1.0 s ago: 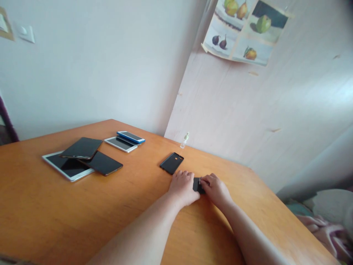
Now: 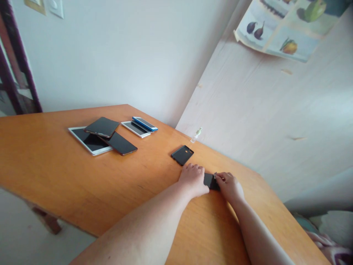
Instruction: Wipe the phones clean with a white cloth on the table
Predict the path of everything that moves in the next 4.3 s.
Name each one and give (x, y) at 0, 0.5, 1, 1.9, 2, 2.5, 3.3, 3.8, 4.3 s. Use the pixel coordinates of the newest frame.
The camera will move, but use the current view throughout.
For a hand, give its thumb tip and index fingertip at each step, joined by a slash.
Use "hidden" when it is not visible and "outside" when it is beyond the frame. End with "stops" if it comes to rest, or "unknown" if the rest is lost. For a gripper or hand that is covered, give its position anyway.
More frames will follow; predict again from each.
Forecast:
small crumpled white cloth: (216, 177) (218, 179) (219, 183) (215, 185) (223, 185) (221, 180) hidden hidden hidden
right hand: (217, 177)/(215, 177) (220, 178)/(218, 179) (221, 180)/(220, 182) (216, 183)/(216, 185) (223, 182)/(224, 184) (222, 179)/(220, 180) (210, 180)/(205, 175) (209, 183)/(202, 175) (208, 181)/(201, 173)

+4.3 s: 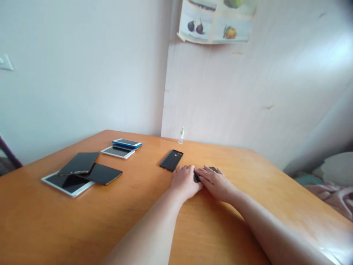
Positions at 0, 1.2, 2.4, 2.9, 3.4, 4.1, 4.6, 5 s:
left hand: (200, 182)/(195, 173) (193, 184)/(190, 164) (194, 183)/(191, 165) (194, 183)/(191, 165) (194, 184)/(191, 165) (194, 183)/(192, 168) stops
right hand: (202, 177)/(195, 172) (204, 173)/(199, 166) (206, 173)/(199, 167) (206, 173)/(198, 168) (205, 170)/(199, 167) (204, 174)/(203, 168) (204, 175)/(200, 168) (210, 171)/(207, 167)

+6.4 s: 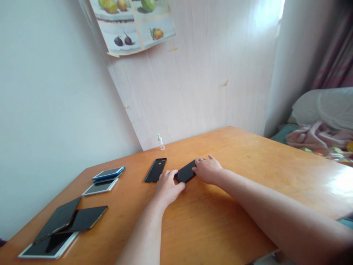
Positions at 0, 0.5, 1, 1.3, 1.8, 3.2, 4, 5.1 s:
right hand: (193, 169)/(196, 167) (195, 172)/(197, 170) (196, 170)/(200, 170) (187, 183)/(190, 183) (191, 187)/(192, 187) (196, 179)/(195, 176) (195, 178)/(187, 174) (190, 178)/(181, 175)

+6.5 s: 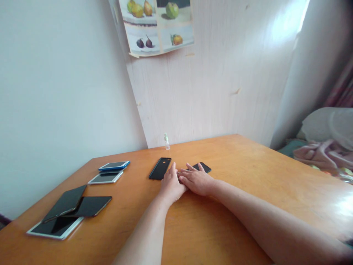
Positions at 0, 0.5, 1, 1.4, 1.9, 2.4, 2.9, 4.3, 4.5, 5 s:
black smartphone: (197, 169) (191, 175) (192, 173) (193, 173) (193, 173) (192, 174) (193, 173) (194, 170) (195, 173) (194, 173)
small crumpled white cloth: hidden hidden hidden hidden (202, 166) (198, 169) (199, 171) (190, 181) (204, 165) (200, 165)
left hand: (186, 183)/(174, 163) (186, 185)/(176, 164) (186, 185)/(178, 166) (186, 185)/(178, 167) (185, 185)/(179, 168) (184, 186)/(181, 171) stops
right hand: (182, 178)/(176, 175) (192, 171)/(190, 167) (194, 169)/(193, 165) (198, 168)/(199, 163) (203, 166)/(204, 170) (200, 170)/(201, 175) (199, 173)/(202, 178) (192, 179)/(193, 179) (204, 165)/(205, 167) (203, 167)/(201, 170)

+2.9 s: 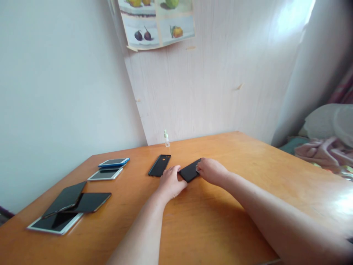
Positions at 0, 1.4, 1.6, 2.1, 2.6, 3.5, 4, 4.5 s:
small crumpled white cloth: (198, 169) (189, 178) (203, 162) (200, 162) hidden hidden hidden hidden
left hand: (184, 182)/(181, 168) (186, 182)/(182, 170) (185, 182)/(182, 169) (186, 182)/(182, 169) (186, 182)/(182, 169) (186, 181)/(179, 164) (186, 182)/(175, 161) (186, 183)/(174, 160)
right hand: (198, 170)/(201, 175) (191, 176)/(192, 177) (203, 162)/(205, 165) (202, 164)/(201, 167) (196, 165)/(194, 162) (188, 171)/(185, 167) (189, 169)/(186, 166) (196, 163)/(194, 160)

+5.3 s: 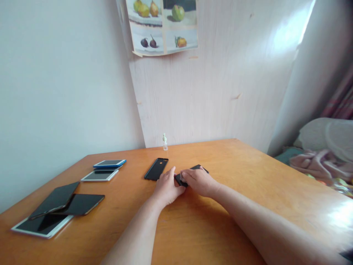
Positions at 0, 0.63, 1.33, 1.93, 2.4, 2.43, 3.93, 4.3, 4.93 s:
black smartphone: (190, 173) (187, 177) (186, 179) (186, 179) (186, 178) (186, 178) (188, 179) (190, 181) (190, 183)
small crumpled white cloth: (183, 177) (176, 177) (170, 177) (170, 177) (172, 177) (173, 177) (181, 170) stops
right hand: (185, 175)/(182, 178) (196, 182)/(194, 170) (196, 188)/(196, 179) (196, 188)/(195, 178) (196, 189)/(197, 179) (196, 189)/(196, 179) (197, 188)/(197, 181) (200, 188)/(194, 177) (190, 175)/(187, 163)

